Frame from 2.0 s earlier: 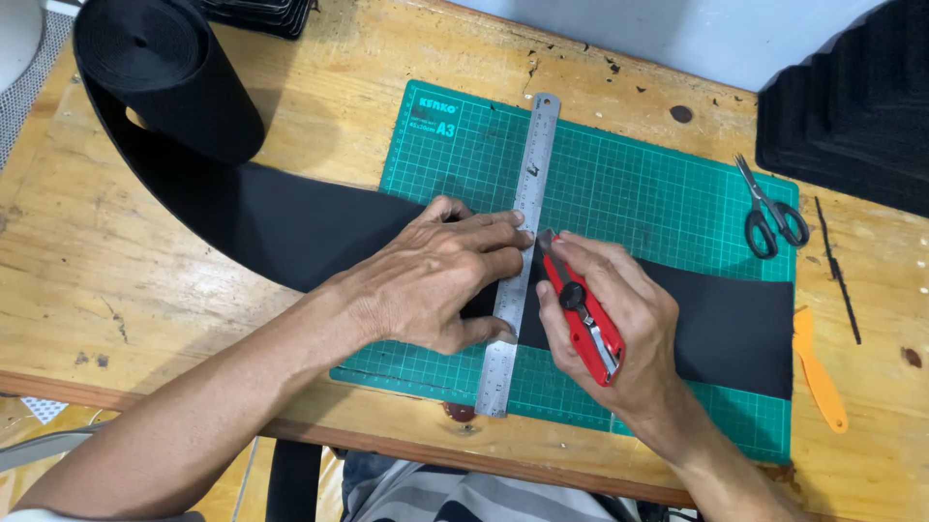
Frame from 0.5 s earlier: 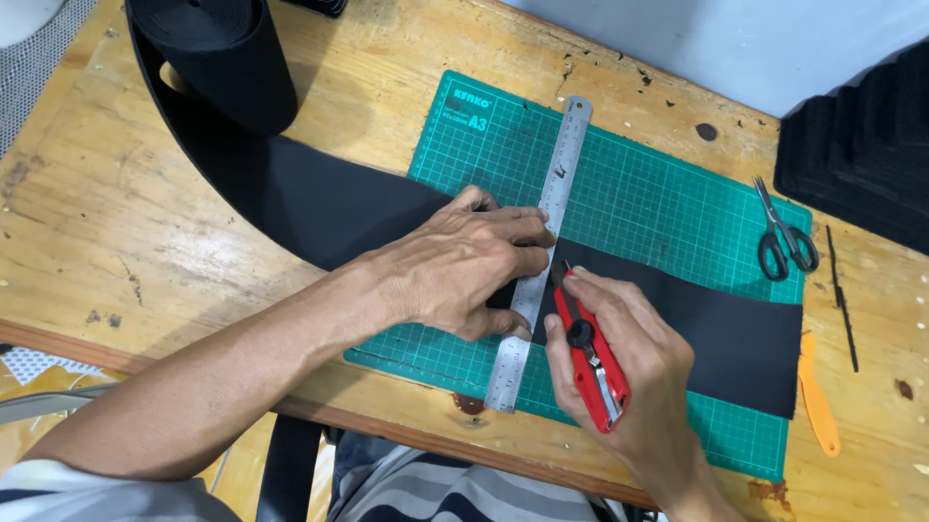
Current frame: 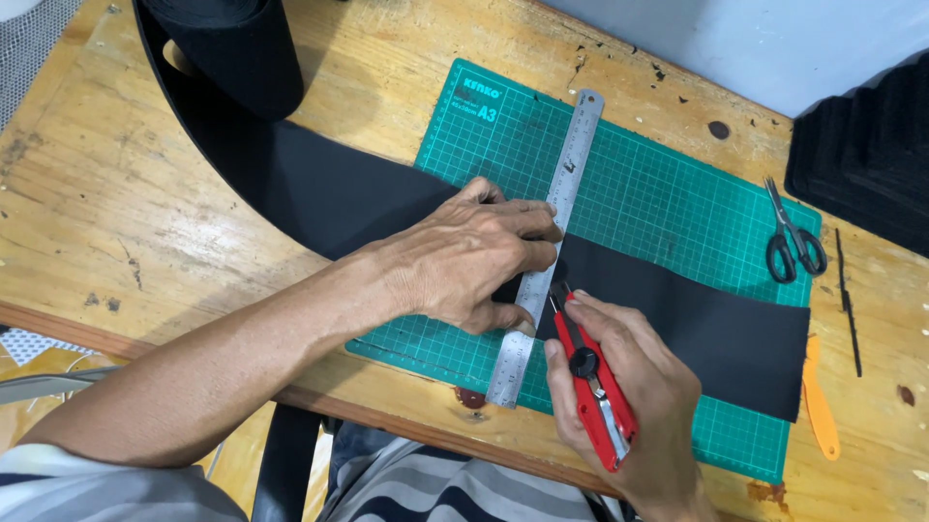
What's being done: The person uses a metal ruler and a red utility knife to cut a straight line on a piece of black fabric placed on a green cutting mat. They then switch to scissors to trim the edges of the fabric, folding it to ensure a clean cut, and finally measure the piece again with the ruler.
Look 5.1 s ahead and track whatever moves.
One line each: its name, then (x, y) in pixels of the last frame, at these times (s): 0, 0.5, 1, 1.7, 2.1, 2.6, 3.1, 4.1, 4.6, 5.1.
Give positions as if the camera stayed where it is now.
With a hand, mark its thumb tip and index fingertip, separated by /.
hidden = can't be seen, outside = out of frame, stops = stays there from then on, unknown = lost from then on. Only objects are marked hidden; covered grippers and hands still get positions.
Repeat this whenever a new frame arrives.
red utility knife: (591, 380) (585, 414) (583, 436) (662, 336) (624, 308) (608, 320) (590, 379) (619, 458) (655, 318) (611, 320)
left hand: (522, 332)/(527, 275) (522, 334)/(526, 275) (522, 333)/(524, 276) (521, 332)/(527, 275) (522, 330)/(534, 271) (524, 333)/(536, 272) (519, 334)/(530, 274) (522, 328)/(538, 265) (526, 332)/(544, 264) (524, 330)/(545, 267)
right hand: (547, 345)/(563, 307) (543, 372)/(556, 336) (541, 393)/(553, 357) (604, 299)/(627, 257) (578, 279)/(594, 240) (566, 292)/(583, 252) (548, 348)/(560, 303) (564, 428)/(560, 383) (594, 287)/(613, 243) (566, 292)/(582, 249)

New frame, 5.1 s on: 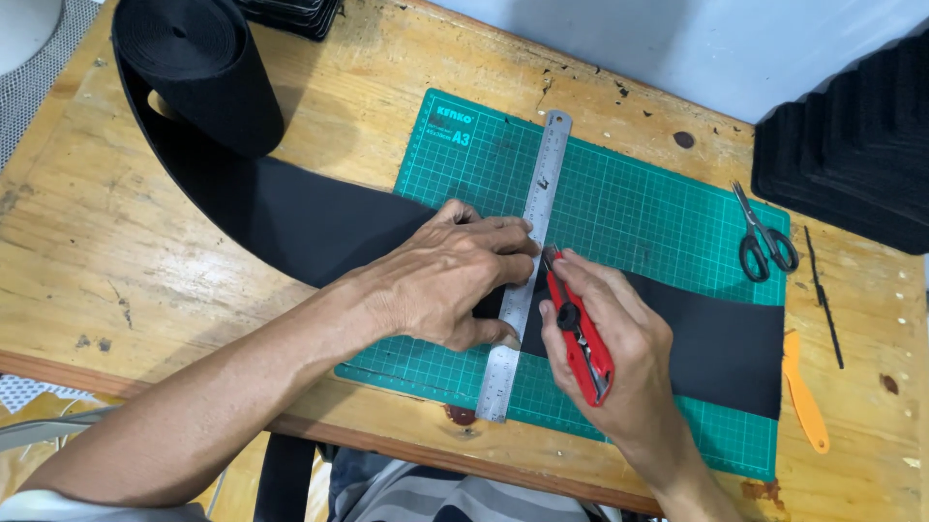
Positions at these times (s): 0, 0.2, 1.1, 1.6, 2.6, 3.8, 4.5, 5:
red utility knife: (579, 329) (566, 377) (790, 350) (870, 259) stops
metal ruler: (525, 265) (525, 265) (525, 265) (525, 265) (537, 248) (563, 176) (558, 184) (559, 148)
rectangular black fabric piece: (682, 338) (682, 338) (682, 338) (682, 338) (688, 360) (749, 301) (728, 330) (766, 344)
left hand: (508, 344)/(525, 281) (506, 343)/(517, 283) (516, 341)/(520, 285) (521, 338)/(531, 276) (530, 308)/(533, 265) (552, 313)/(569, 234) (550, 273)/(559, 245) (493, 213)/(524, 192)
right hand: (541, 304)/(553, 263) (531, 354)/(542, 307) (770, 377)/(797, 278) (829, 283)/(837, 293) (755, 392)/(759, 403) (838, 307)/(809, 281) (770, 363)/(785, 378) (782, 305)/(769, 284)

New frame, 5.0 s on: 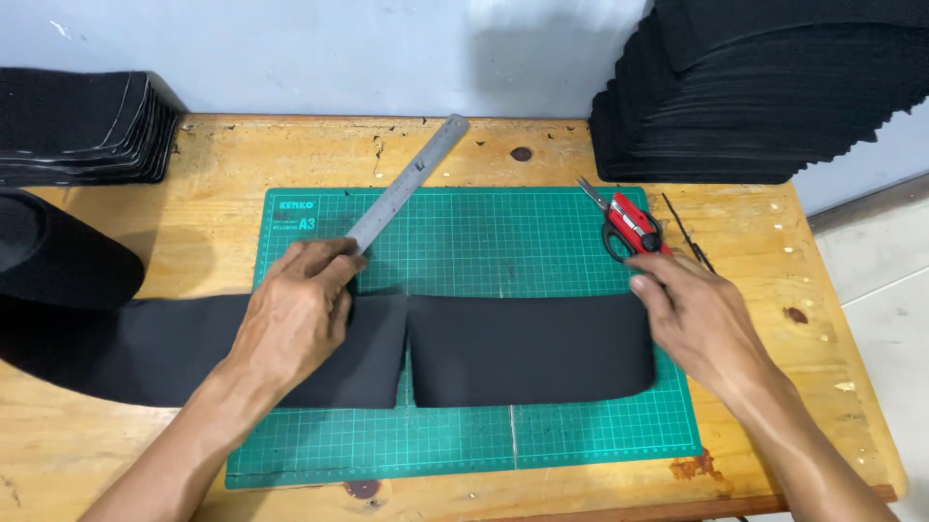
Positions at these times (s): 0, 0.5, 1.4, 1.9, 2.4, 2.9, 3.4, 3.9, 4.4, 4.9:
black-handled scissors: (610, 220) (578, 258) (577, 261) (574, 253) (578, 331) (466, 390) (458, 407) (453, 408) (434, 388) (428, 371)
roll of black fabric: (61, 264) (59, 263) (53, 265) (50, 265) (51, 265) (48, 271) (45, 274) (43, 275) (40, 276) (29, 286)
left hand: (339, 285)/(362, 257) (409, 339)/(402, 322) (423, 319)/(428, 317) (417, 328)/(436, 306) (415, 294)/(407, 276) (409, 311)/(426, 306) (403, 317)/(417, 313) (397, 314)/(415, 303) (399, 316)/(388, 290) (396, 313)/(381, 290)
right hand: (639, 281)/(629, 263) (613, 297)/(612, 289) (616, 259)/(585, 228) (590, 273)/(595, 244) (575, 284)/(535, 330) (489, 390)/(472, 452) (475, 417)/(461, 470) (473, 420)/(461, 470) (426, 409)/(429, 443) (415, 394)/(418, 430)

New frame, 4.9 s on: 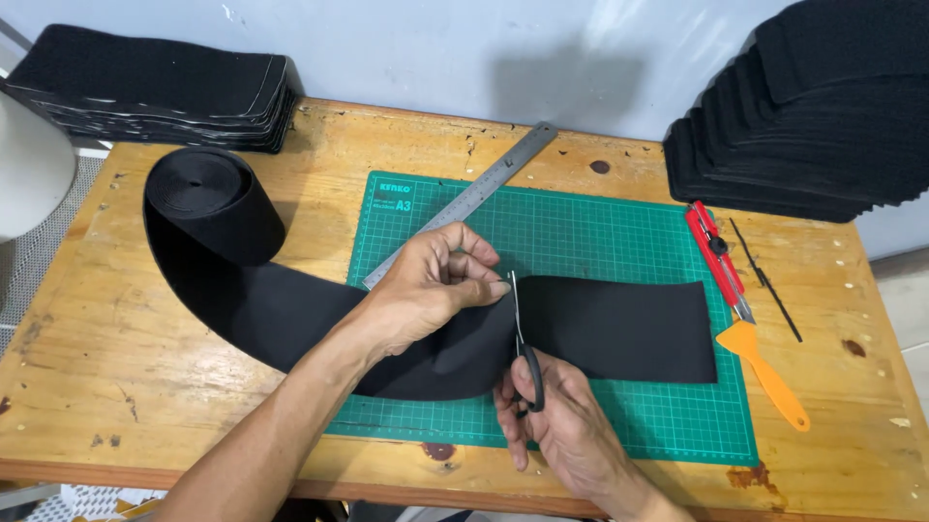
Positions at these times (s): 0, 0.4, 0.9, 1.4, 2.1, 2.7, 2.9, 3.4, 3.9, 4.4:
black-handled scissors: (524, 345) (523, 348) (523, 350) (523, 345) (616, 332) (712, 281) (714, 286) (689, 297) stops
roll of black fabric: (213, 219) (212, 220) (214, 217) (215, 218) (221, 215) (225, 222) (228, 213) (223, 210) (187, 187) (215, 202)
left hand: (503, 288)/(491, 266) (500, 291)/(486, 267) (499, 291)/(487, 270) (502, 293)/(490, 274) (474, 297)/(481, 288) (428, 205)/(432, 202) (454, 231)/(440, 198) (242, 215)/(175, 133) (321, 257)/(335, 203) (361, 397)/(386, 344)
right hand: (514, 363)/(508, 399) (514, 366)/(512, 403) (513, 369)/(512, 402) (513, 366)/(521, 403) (598, 364)/(577, 365) (698, 309)/(747, 282) (703, 314)/(755, 293) (684, 324)/(722, 294) (690, 335)/(723, 299) (688, 335)/(720, 299)

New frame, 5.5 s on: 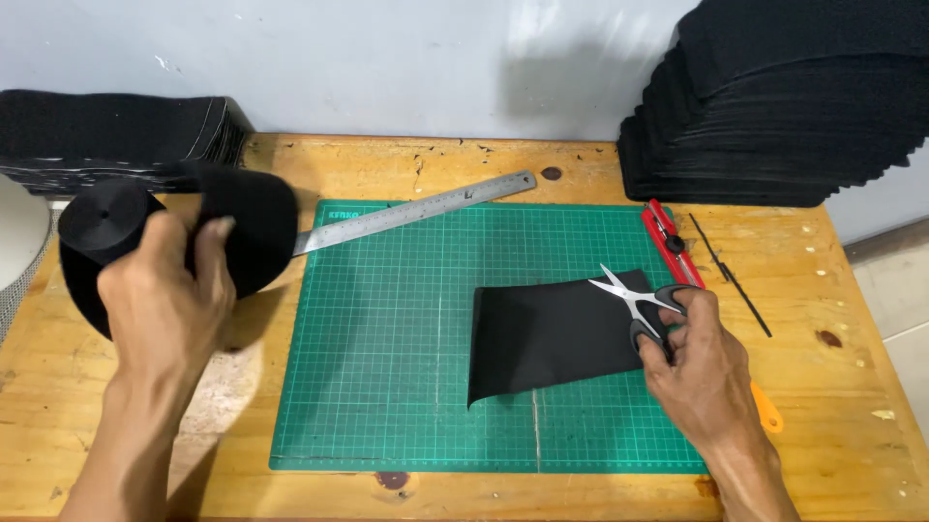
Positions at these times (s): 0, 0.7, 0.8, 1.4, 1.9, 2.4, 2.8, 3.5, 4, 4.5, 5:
black-handled scissors: (640, 304) (695, 271) (694, 270) (618, 259) (614, 260) (576, 275) (566, 280) (553, 286) (550, 310) (523, 330) (521, 329)
rectangular black fabric piece: (559, 335) (557, 267) (554, 249) (494, 231) (435, 369) (448, 366) (488, 298) (467, 332) (409, 300) stops
left hand: (216, 222)/(198, 240) (462, 271)/(461, 228) (458, 233)/(451, 212) (388, 187)/(389, 190) (470, 258)/(432, 198) (458, 292)/(441, 239) (543, 340)/(482, 223) (529, 328)/(512, 292) (465, 269)/(444, 257) (462, 270)/(442, 260) (468, 272)/(451, 267)
right hand: (644, 340)/(673, 300) (664, 304)/(703, 286) (664, 301)/(700, 284) (596, 281)/(619, 253) (588, 288)/(610, 258) (560, 301)/(588, 272) (548, 311)/(567, 280) (537, 319)/(557, 286) (549, 336)/(550, 349) (520, 345)/(525, 369) (519, 347)/(527, 370)

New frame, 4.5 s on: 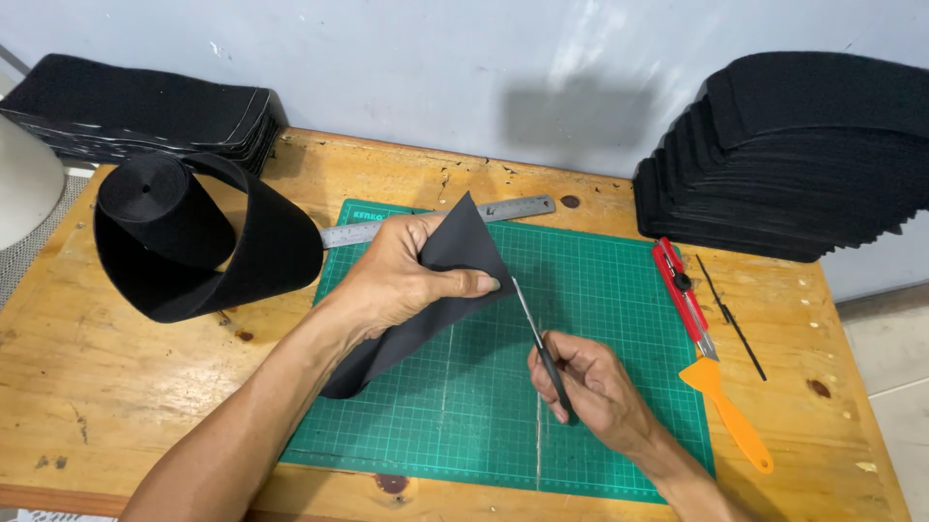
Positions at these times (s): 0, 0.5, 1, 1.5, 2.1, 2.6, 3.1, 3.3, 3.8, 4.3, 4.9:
black-handled scissors: (541, 348) (538, 347) (541, 345) (532, 348) (531, 347) (532, 347) (533, 346) (531, 343) (532, 344) (534, 346) (579, 319)
rectangular black fabric piece: (428, 307) (430, 311) (425, 319) (421, 328) (427, 330) (425, 331) (425, 332) (425, 332) (428, 339) (432, 342) (457, 354)
left hand: (492, 283)/(475, 271) (498, 285)/(483, 279) (492, 284)/(482, 282) (499, 283)/(488, 283) (503, 285)/(483, 285) (506, 287)/(485, 288) (507, 289)/(486, 290) (506, 290)/(484, 287) (511, 304)/(491, 298) (515, 312)/(504, 302) (530, 314)/(499, 300)
right hand: (538, 362)/(539, 386) (534, 364)/(541, 388) (537, 362)/(541, 389) (526, 367)/(522, 393) (529, 373)/(537, 394) (529, 373)/(539, 397) (529, 374)/(528, 392) (528, 367)/(530, 393) (531, 368)/(529, 390) (533, 369)/(536, 397) (551, 344)/(567, 327)

